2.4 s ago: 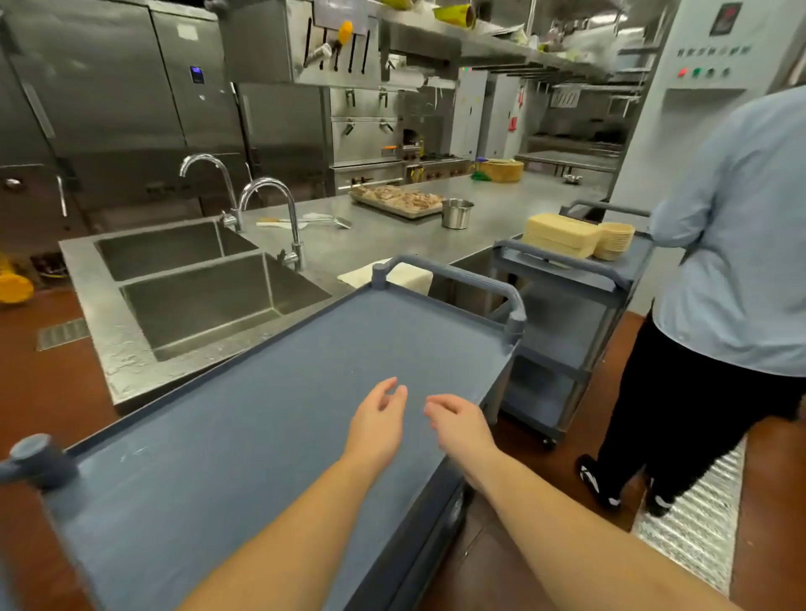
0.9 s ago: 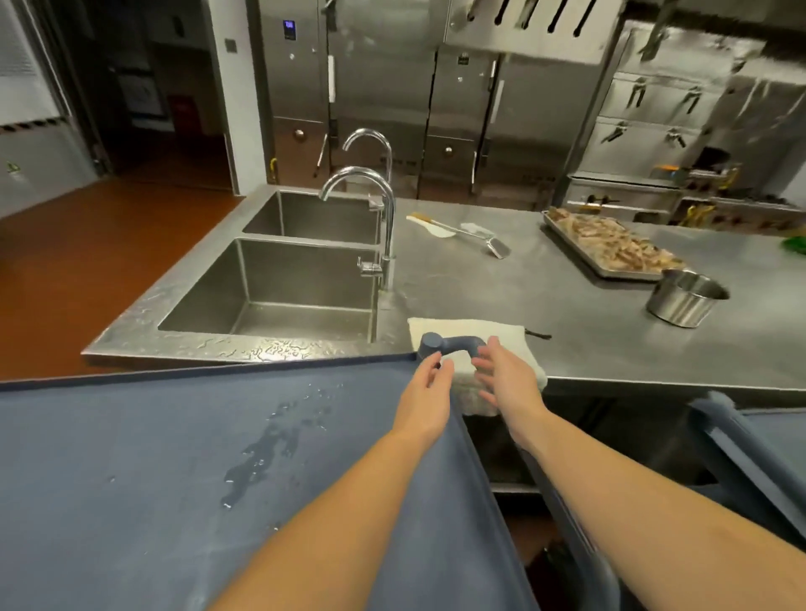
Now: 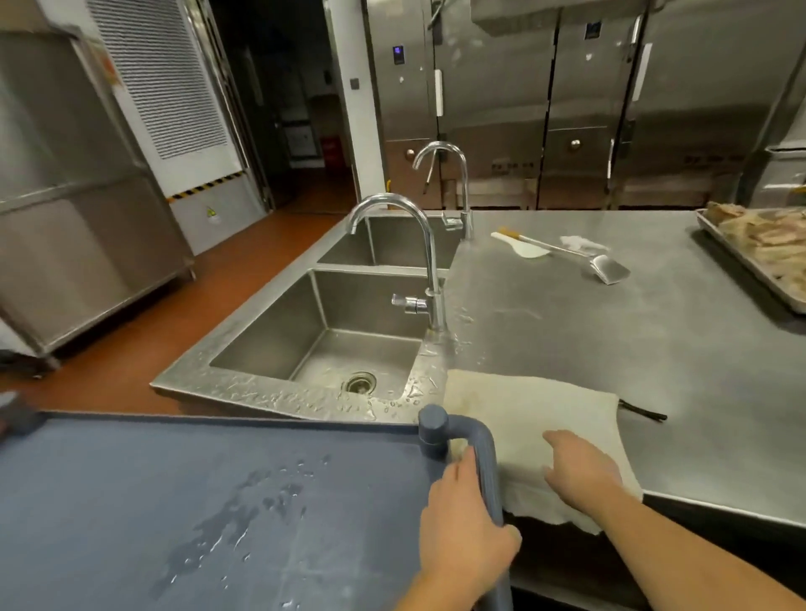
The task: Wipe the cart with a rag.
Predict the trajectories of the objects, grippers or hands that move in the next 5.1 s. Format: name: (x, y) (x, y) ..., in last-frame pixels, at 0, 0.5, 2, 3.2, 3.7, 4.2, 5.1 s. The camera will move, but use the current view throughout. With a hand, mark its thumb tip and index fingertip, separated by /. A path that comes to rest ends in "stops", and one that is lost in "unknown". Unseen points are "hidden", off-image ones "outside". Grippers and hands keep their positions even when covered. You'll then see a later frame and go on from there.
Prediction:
white rag with black loop: (539, 435) (535, 440) (184, 591) (48, 608) (97, 572) (278, 493) (140, 480)
blue-grey utility cart: (214, 529) (153, 576) (98, 568) stops
left hand: (511, 527)/(483, 445) (439, 504)/(425, 438) outside outside outside (89, 490)/(120, 473) (25, 487)/(51, 469)
right hand: (548, 460)/(542, 427) (543, 463)/(543, 474) outside/(123, 583) outside (4, 601)/(24, 554) (236, 476)/(253, 445) (89, 490)/(88, 461)

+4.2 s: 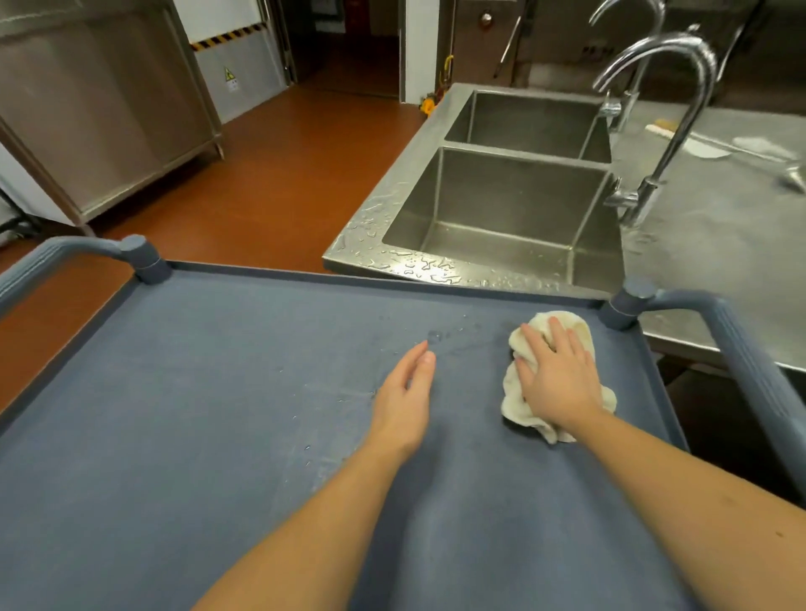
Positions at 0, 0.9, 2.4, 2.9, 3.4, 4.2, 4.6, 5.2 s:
white rag with black loop: (552, 375) (382, 352) (132, 479) (289, 407) (376, 386) (351, 435) (298, 468) (307, 460)
left hand: (428, 355)/(429, 341) (331, 346)/(334, 331) outside (163, 400)/(179, 377) (319, 328)/(328, 313) (258, 363)/(278, 340) (256, 360)/(281, 339) (225, 370)/(246, 349)
right hand: (522, 356)/(526, 326) (351, 357)/(337, 328) (43, 515)/(59, 452) (269, 413)/(260, 371) (386, 349)/(369, 326) (395, 373)/(374, 375) (349, 387)/(361, 370) (350, 445)/(330, 435)

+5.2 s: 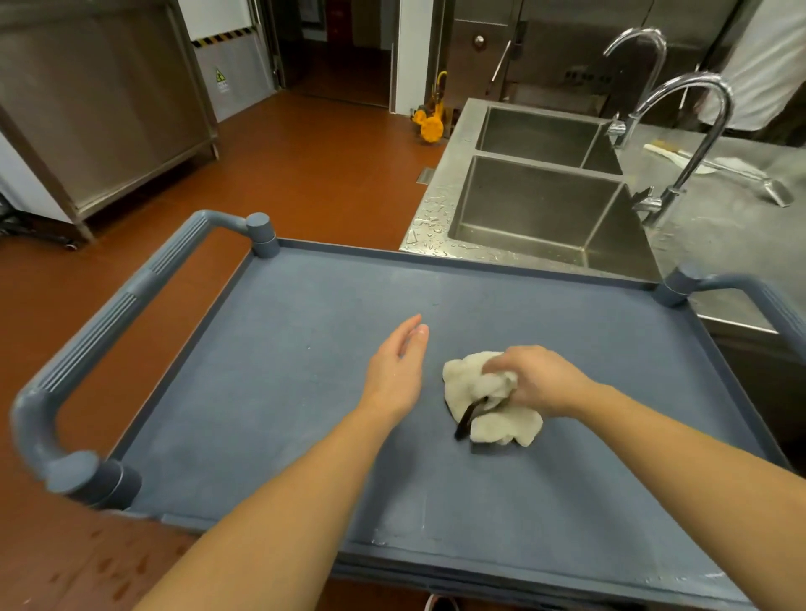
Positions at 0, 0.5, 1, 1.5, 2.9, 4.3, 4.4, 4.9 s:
white rag with black loop: (491, 399) (513, 378) (498, 382) (299, 412) (624, 317) (271, 354) (332, 368) (360, 469)
left hand: (422, 328)/(421, 315) (427, 331)/(426, 316) (399, 340)/(400, 327) (253, 371)/(259, 354) (481, 297)/(474, 287) (267, 331)/(263, 317) (306, 353)/(300, 337) (329, 443)/(324, 412)
right hand: (506, 392)/(484, 386) (513, 375)/(515, 339) (496, 400)/(489, 357) (256, 448)/(269, 387) (630, 315)/(634, 302) (283, 355)/(279, 340) (350, 367)/(344, 348) (358, 455)/(354, 422)

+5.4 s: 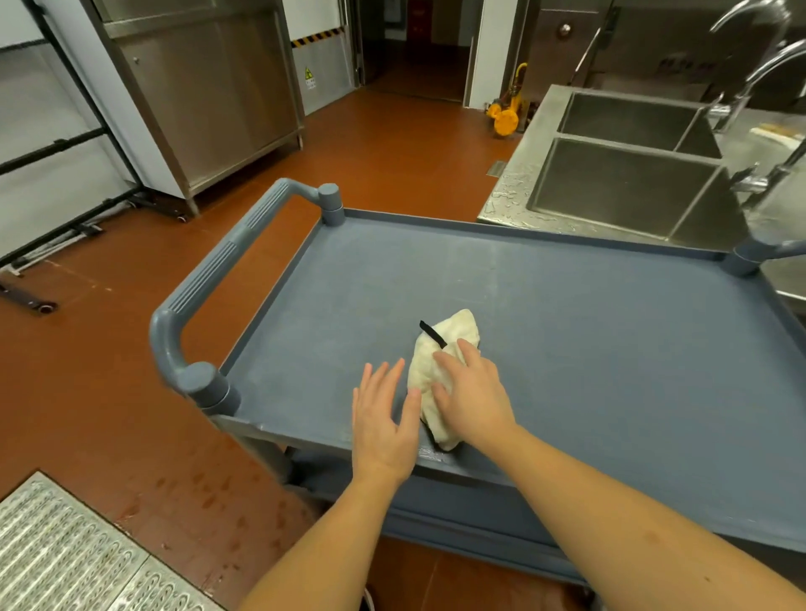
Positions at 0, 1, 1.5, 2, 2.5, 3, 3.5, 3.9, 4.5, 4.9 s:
white rag with black loop: (441, 373) (431, 354) (493, 360) (692, 418) (793, 454) (533, 362) (324, 316) (334, 310) (556, 306) (598, 310)
blue-grey utility cart: (523, 346) (542, 334) (549, 331) (519, 328) stops
left hand: (413, 389)/(403, 358) (435, 410)/(375, 339) (444, 409)/(404, 331) (639, 390)/(592, 354) (701, 397)/(655, 364) (473, 319)/(461, 312) (297, 303)/(299, 289) (319, 308)/(329, 284) (495, 307)/(498, 285) (528, 308)/(530, 286)
right hand: (438, 380)/(436, 357) (416, 364)/(426, 333) (504, 376)/(500, 344) (704, 432)/(701, 402) (790, 464)/outside (530, 365)/(526, 351) (319, 329)/(322, 297) (336, 322)/(333, 289) (571, 314)/(572, 288) (604, 320)/(607, 298)

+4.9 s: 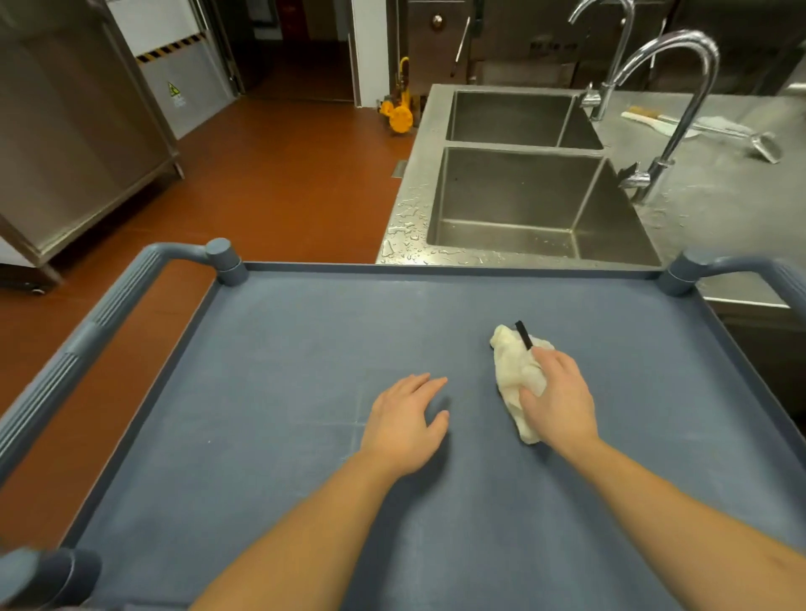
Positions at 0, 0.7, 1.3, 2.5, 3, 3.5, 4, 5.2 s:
white rag with black loop: (521, 378) (247, 434) (290, 395) (407, 331) (277, 362) (459, 329) (667, 391) (604, 546)
left hand: (442, 404)/(441, 369) (165, 471)/(159, 422) (248, 433)/(236, 389) (367, 355)/(358, 326) (252, 379)/(255, 353) (411, 352)/(406, 323) (524, 380)/(521, 348) (507, 554)/(504, 493)
right hand: (530, 391)/(528, 359) (241, 455)/(245, 400) (310, 395)/(297, 362) (417, 336)/(408, 299) (285, 370)/(274, 343) (477, 334)/(472, 305) (678, 403)/(677, 395) (634, 576)/(630, 525)

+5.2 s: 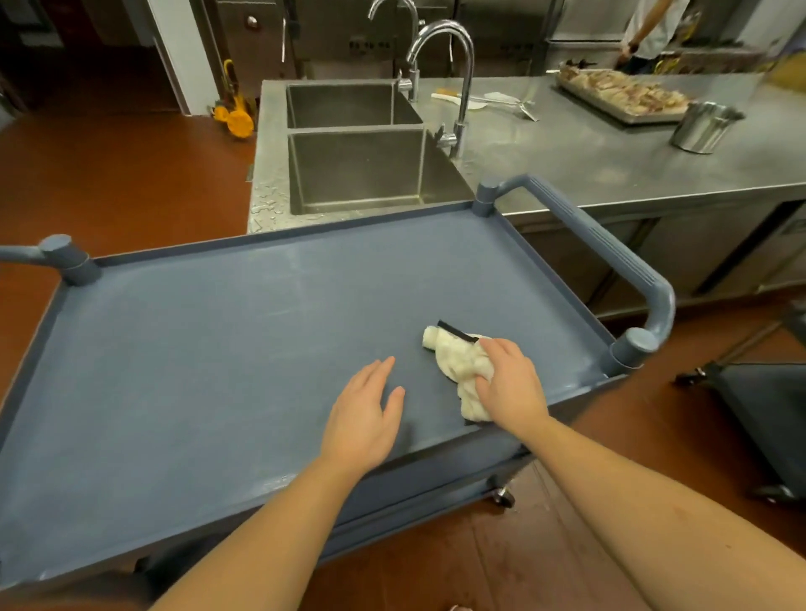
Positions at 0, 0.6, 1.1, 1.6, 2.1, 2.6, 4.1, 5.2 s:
white rag with black loop: (463, 368) (552, 353) (312, 419) (165, 478) (153, 442) (82, 408) outside outside
blue-grey utility cart: (296, 353) (296, 353) (296, 353) (318, 347) (311, 335) (233, 323) outside outside
left hand: (397, 385)/(388, 353) (492, 368)/(482, 338) (275, 434)/(272, 387) (92, 531)/(100, 457) (78, 531)/(98, 475) outside/(4, 464) outside outside
right hand: (482, 375)/(475, 349) (565, 349)/(564, 331) (328, 421)/(321, 372) (171, 475)/(167, 430) (152, 439)/(157, 390) (82, 410)/(91, 367) outside outside

